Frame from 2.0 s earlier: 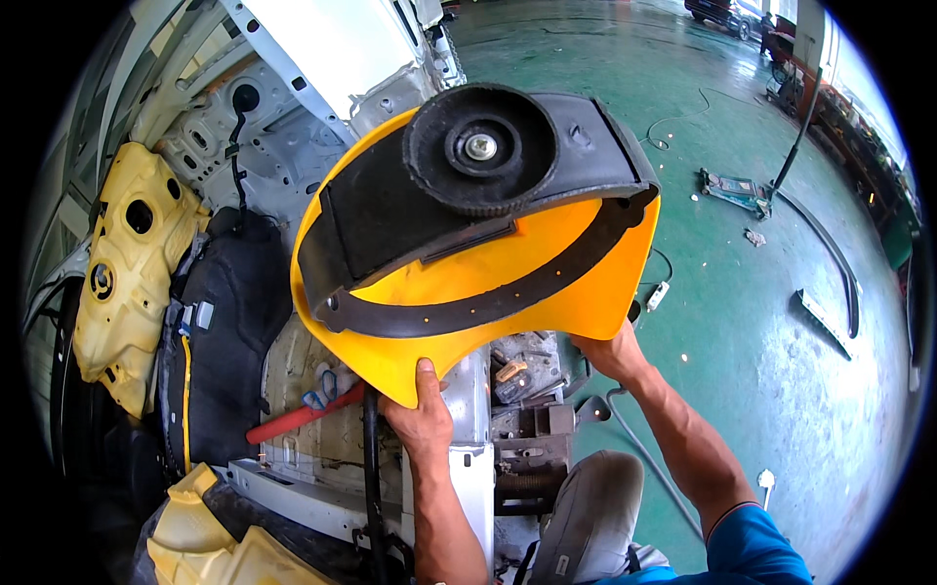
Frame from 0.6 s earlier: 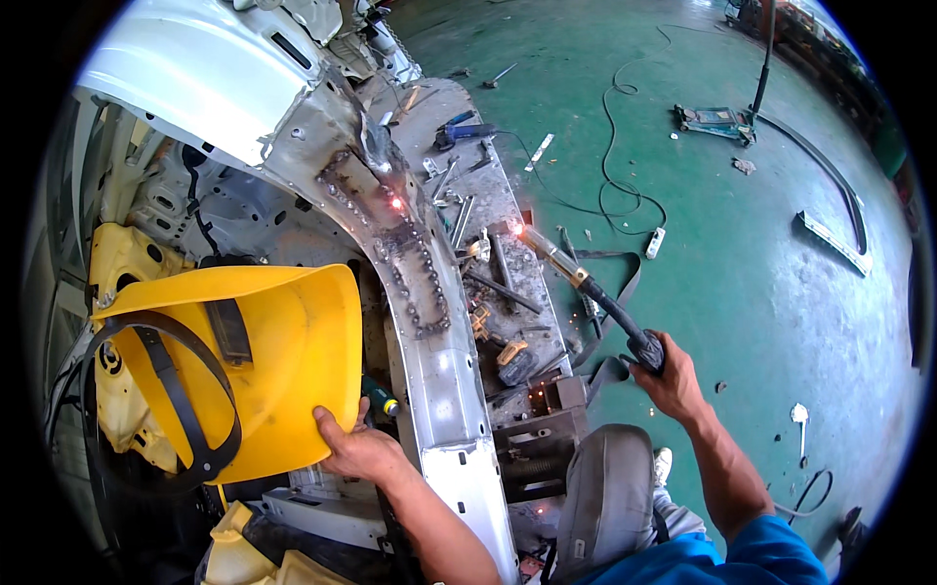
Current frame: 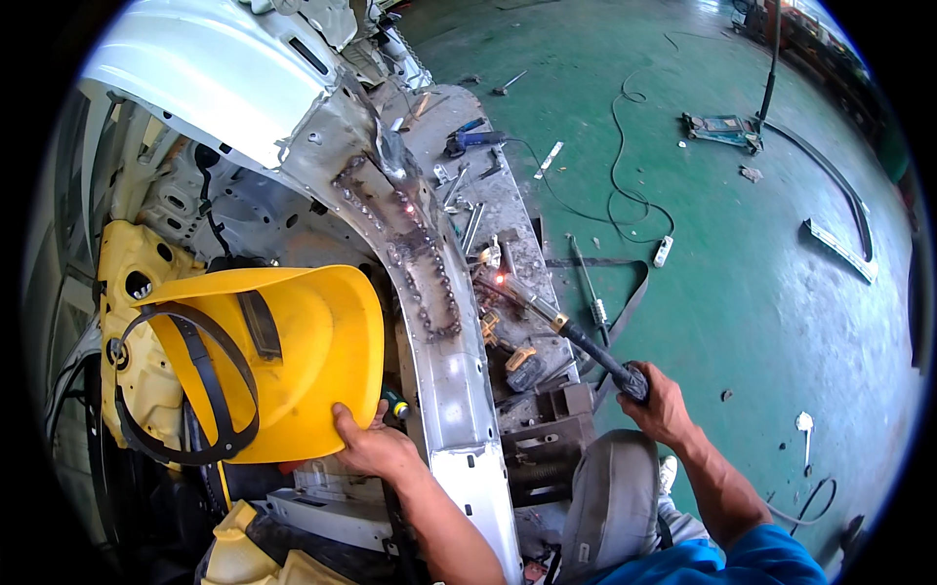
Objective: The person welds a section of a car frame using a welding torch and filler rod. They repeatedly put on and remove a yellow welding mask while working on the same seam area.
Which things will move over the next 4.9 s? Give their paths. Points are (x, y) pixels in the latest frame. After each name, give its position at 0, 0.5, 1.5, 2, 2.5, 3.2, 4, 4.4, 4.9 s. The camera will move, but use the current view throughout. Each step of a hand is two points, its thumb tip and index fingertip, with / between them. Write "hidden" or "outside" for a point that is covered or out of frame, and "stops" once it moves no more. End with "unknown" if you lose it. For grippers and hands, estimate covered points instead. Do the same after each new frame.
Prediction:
yellow welding mask: (263, 363) (269, 359) (274, 350) (292, 308) (379, 255) (383, 247) stops
welding torch with black handle: (577, 338) (567, 349) (554, 333) (506, 232) hidden hidden hidden hidden hidden
left hand: (332, 406)/(317, 402) (340, 403)/(315, 400) (347, 401)/(330, 393) (357, 391)/(350, 384) (397, 378)/(376, 366) stops
right hand: (623, 401)/(630, 370) (617, 409)/(624, 373) (604, 390)/(609, 355) (559, 302)/(567, 266) (549, 295)/(556, 256) stops

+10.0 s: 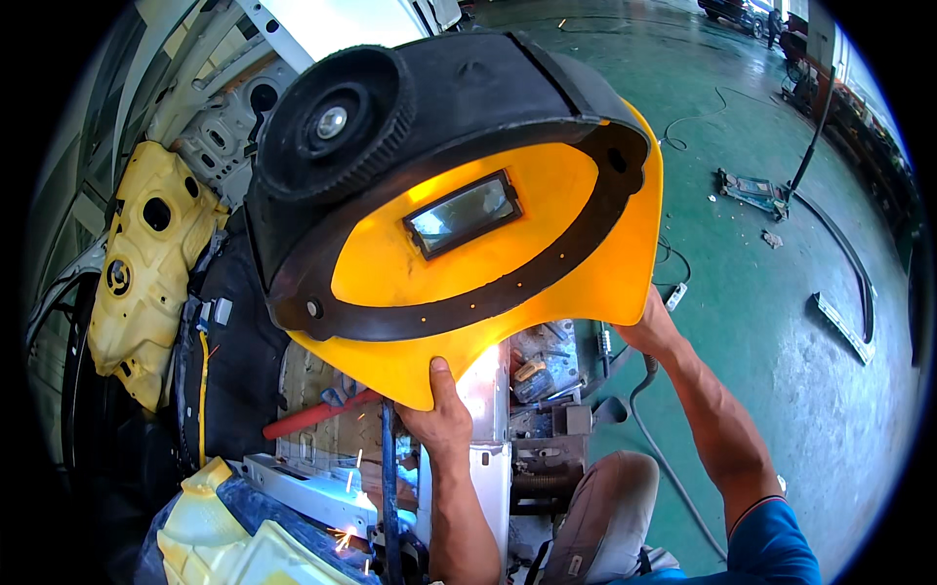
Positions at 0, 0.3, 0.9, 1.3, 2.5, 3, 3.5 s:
yellow welding mask: (458, 225) (456, 225) (456, 224) (456, 224) (404, 233) (323, 305) (295, 450)
welding torch with black handle: hidden hidden hidden hidden (647, 281) (693, 366) (677, 428)
left hand: (439, 361)/(415, 345) (436, 362)/(417, 347) (438, 362)/(416, 345) (436, 362)/(417, 347) (416, 355)/(399, 344) (376, 414)/(341, 390) (339, 509)/(330, 495)
right hand: (596, 301)/(602, 271) (604, 304)/(612, 276) (598, 300)/(605, 273) (601, 304)/(610, 274) (670, 356)/(678, 328) (722, 421)/(728, 391) (718, 453)/(718, 428)

